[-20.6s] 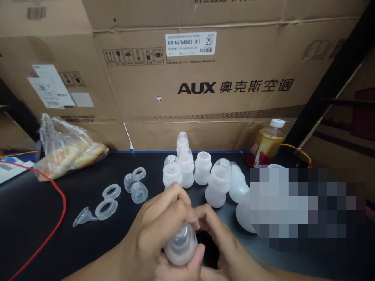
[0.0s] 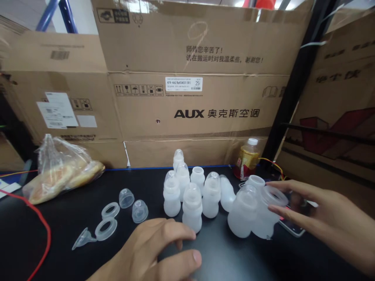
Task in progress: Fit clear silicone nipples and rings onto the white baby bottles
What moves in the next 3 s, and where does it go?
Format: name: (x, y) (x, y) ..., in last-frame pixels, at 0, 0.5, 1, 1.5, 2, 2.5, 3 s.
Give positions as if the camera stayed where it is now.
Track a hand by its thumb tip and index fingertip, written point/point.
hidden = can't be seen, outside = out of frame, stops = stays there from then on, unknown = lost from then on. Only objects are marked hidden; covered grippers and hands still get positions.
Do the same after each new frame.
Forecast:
clear silicone ring: (274, 196) (270, 200) (273, 201) (272, 203) (269, 201) (287, 204) (209, 253)
wide-neck white baby bottle: (266, 217) (266, 217) (267, 221) (266, 222) (263, 219) (275, 216) (208, 262)
left hand: (189, 274)/(193, 262) (186, 261)/(193, 255) (182, 258)/(189, 253) (183, 252)/(188, 253) (182, 253)/(187, 255) (184, 251)/(190, 255) outside/(202, 258)
right hand: (268, 203)/(266, 190) (267, 205)/(256, 193) (266, 211)/(261, 193) (251, 202)/(250, 188) (263, 213)/(255, 191) (281, 214)/(278, 193) outside/(192, 238)

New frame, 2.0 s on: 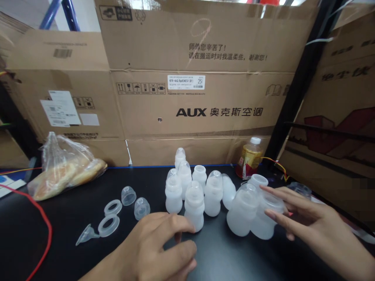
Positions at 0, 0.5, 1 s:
clear silicone ring: (271, 201) (289, 203) (211, 250)
wide-neck white baby bottle: (265, 219) (277, 216) (210, 260)
left hand: (184, 250)/(189, 252) (186, 248)/(192, 253) outside/(204, 256)
right hand: (265, 212)/(257, 190) (284, 214)/(281, 193) outside/(194, 236)

